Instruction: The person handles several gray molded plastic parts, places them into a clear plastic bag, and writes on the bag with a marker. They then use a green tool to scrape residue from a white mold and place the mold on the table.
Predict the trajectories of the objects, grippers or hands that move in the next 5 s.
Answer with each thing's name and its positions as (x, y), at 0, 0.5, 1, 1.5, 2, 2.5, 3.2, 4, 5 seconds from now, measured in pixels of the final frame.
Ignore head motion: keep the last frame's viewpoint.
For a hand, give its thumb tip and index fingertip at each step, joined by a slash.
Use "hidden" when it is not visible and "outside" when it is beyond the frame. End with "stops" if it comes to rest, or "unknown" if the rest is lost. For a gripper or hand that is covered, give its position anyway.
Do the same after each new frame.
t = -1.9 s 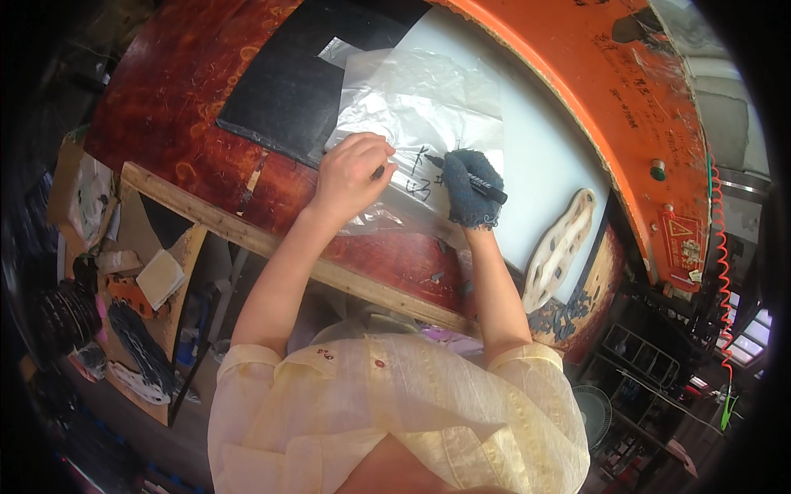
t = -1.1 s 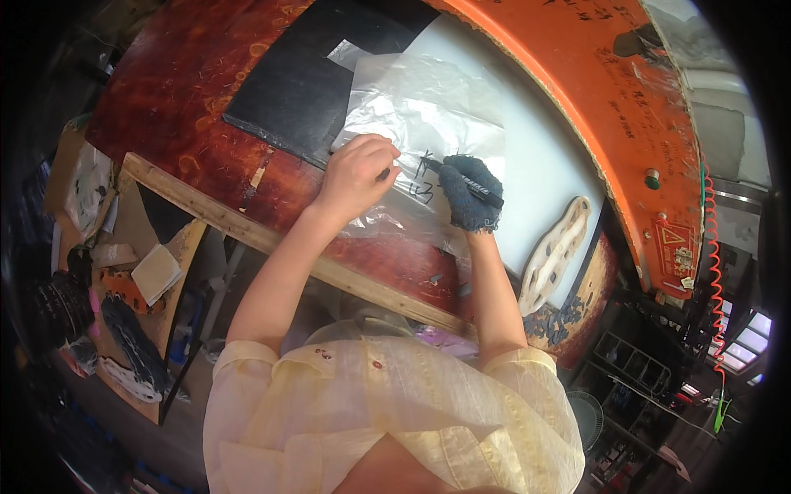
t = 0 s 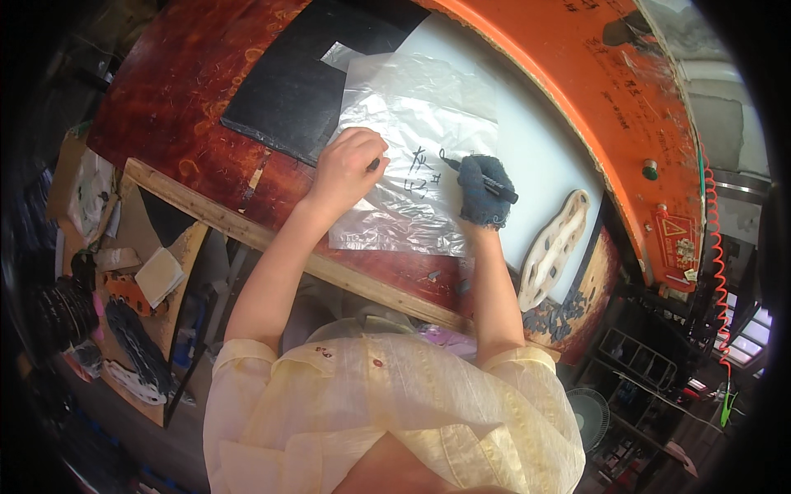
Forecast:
black marker: (482, 180) (485, 180) (493, 180) (495, 202) (485, 215) (485, 215) (502, 221) (502, 214) (442, 301)
black marker cap: (373, 164) (373, 164) (373, 164) (389, 174) hidden hidden (407, 221) (410, 191) hidden
left hand: (384, 159)/(377, 156) (384, 158)/(374, 157) (383, 158)/(373, 158) (406, 171)/(394, 170) (415, 220)/(408, 216) (415, 221)/(405, 219) (415, 220)/(402, 217) (422, 208)/(408, 198) (389, 306)/(401, 287)
right hand: (464, 162)/(463, 163) (472, 162)/(466, 165) (485, 159)/(481, 165) (489, 188)/(483, 180) (470, 192)/(468, 194) (474, 196)/(472, 197) (483, 198)/(479, 199) (503, 203)/(488, 201) (397, 297)/(405, 294)

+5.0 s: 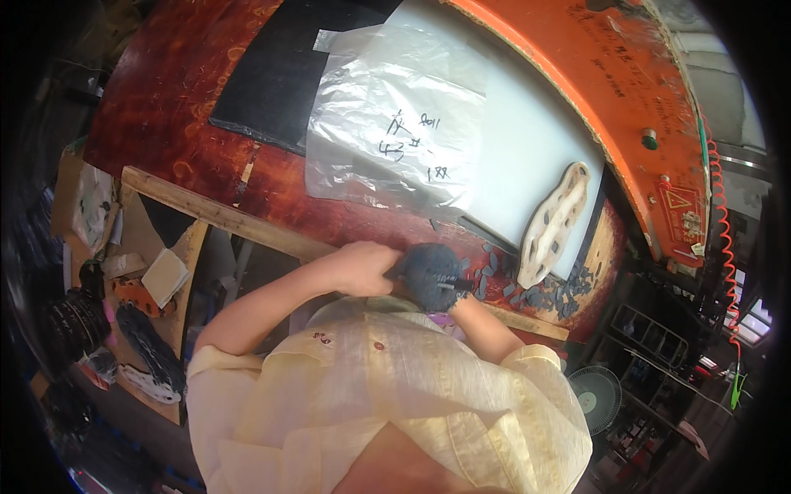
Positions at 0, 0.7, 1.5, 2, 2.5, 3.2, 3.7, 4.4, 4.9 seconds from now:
clear plastic bag: (395, 123) (395, 123) (395, 123) (395, 123) (363, 140) (201, 358) (197, 374) (164, 402) (172, 410)
left hand: (387, 288)/(398, 268) (474, 452)/(602, 404) (369, 242)/(360, 235) (315, 128)/(301, 97) (310, 154)/(304, 142) (183, 411)/(183, 393) (196, 390)/(200, 386) (184, 454)/(181, 450) (172, 410)/(155, 406)
right hand: (395, 279)/(403, 275) (673, 26)/(679, 16) (316, 192)/(314, 181) (433, 141)/(429, 147) (440, 123)/(446, 102) (237, 371)/(226, 377) (228, 379)/(223, 375) (129, 328)/(130, 318) (163, 405)/(162, 395)

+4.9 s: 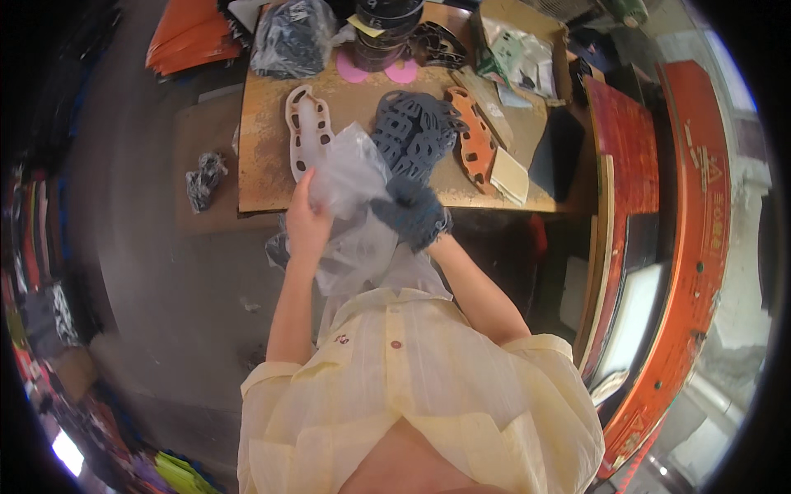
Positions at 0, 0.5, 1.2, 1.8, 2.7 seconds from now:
clear plastic bag: (352, 216) (285, 199) (308, 184) (309, 201) (329, 208)
stack of gray perforated parts: (410, 142) (397, 159) (392, 148) (408, 164) (409, 165)
left hand: (331, 210)/(318, 176) (319, 152)/(315, 153) (386, 139)/(378, 145) (375, 140)/(370, 149) (399, 168)/(400, 167)
right hand: (377, 207)/(388, 200) (431, 175)/(434, 181) (385, 152)/(384, 148) (432, 156)/(411, 151) (442, 155)/(415, 156)

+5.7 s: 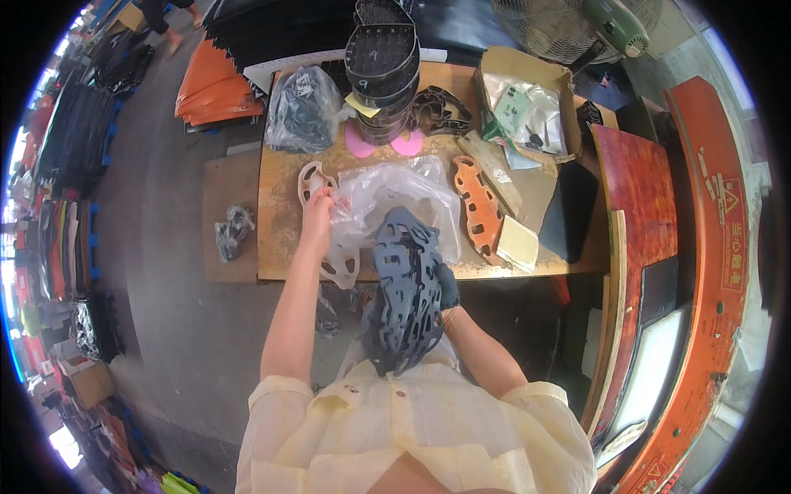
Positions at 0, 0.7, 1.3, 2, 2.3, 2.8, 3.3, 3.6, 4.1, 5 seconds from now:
clear plastic bag: (389, 200) (391, 222) (392, 215) (400, 225) (400, 210) (411, 222) (397, 233) (404, 224) (405, 222) (392, 220)
stack of gray perforated parts: (405, 288) (411, 253) (391, 254) (410, 248) (393, 246) (412, 231) (403, 241) (401, 219) (385, 224) (385, 224)
left hand: (334, 202)/(339, 195) (352, 285)/(347, 283) (318, 249)/(320, 240) (361, 288)/(357, 281) (351, 255)/(346, 249) (358, 294)/(356, 291) (309, 279)/(320, 276) (401, 346)/(396, 340) (358, 283)/(349, 277) (416, 242)/(418, 238)
right hand: (439, 265)/(419, 252) (455, 220)/(433, 207) (464, 212)/(445, 200) (463, 212)/(442, 199) (470, 204)/(448, 188) (455, 208)/(444, 197) (455, 209)/(443, 198) (440, 197)/(428, 189) (462, 300)/(462, 267) (421, 238)/(416, 221)

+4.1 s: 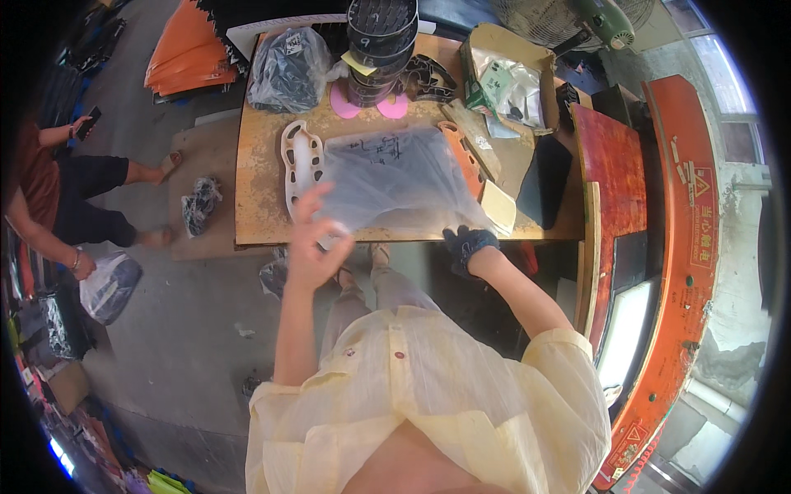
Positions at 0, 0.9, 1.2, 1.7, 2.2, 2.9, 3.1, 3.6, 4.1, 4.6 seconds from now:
clear plastic bag: (395, 179) (380, 176) (379, 176) (375, 181) (380, 174) (385, 170) (390, 174) (390, 177) (397, 177) (397, 174)
left hand: (353, 237)/(344, 231) (405, 199)/(405, 197) (400, 190)/(398, 191) (402, 213)/(402, 202) (392, 196)/(387, 194) (389, 208)/(391, 212) (396, 222)/(394, 212) (395, 217)/(389, 213) (396, 226)/(397, 222) (390, 204)/(392, 197)
right hand: (447, 259)/(445, 227) (415, 193)/(411, 175) (418, 196)/(419, 186) (416, 198)/(412, 181) (398, 188)/(391, 177) (406, 186)/(406, 187) (395, 214)/(392, 206) (405, 208)/(402, 201) (399, 229)/(405, 228) (399, 195)/(395, 186)

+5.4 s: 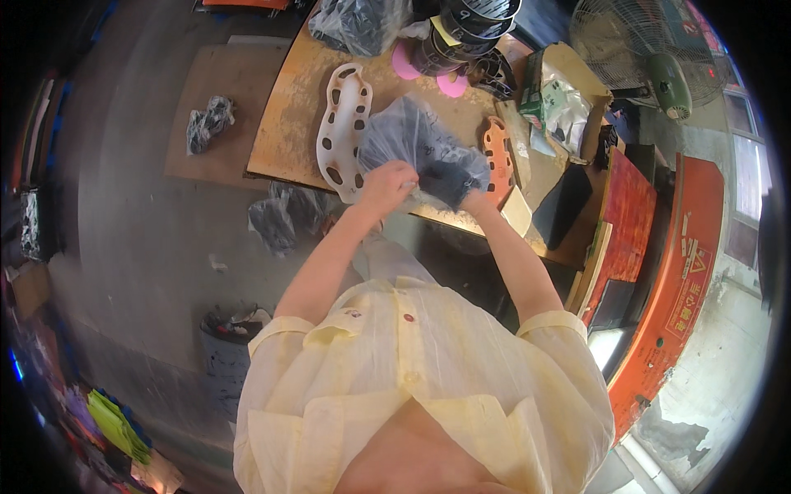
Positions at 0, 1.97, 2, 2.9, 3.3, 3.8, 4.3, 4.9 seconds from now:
clear plastic bag: (418, 151) (286, 212) (286, 212) (286, 212) (286, 212) (286, 212) (286, 212) hidden
stack of gray perforated parts: (418, 151) (286, 212) (286, 212) (286, 212) (286, 212) (286, 212) (286, 212) hidden
left hand: (411, 186)/(412, 180) outside outside (286, 245)/(284, 252) (325, 199)/(325, 209) (363, 175)/(344, 138) unknown
right hand: (425, 182)/(423, 176) (328, 268)/(329, 269) (335, 267)/(335, 269) (382, 245)/(381, 247) (462, 190)/(470, 184) (477, 192)/(479, 186) (488, 235)/(502, 224) (527, 231)/(522, 232)

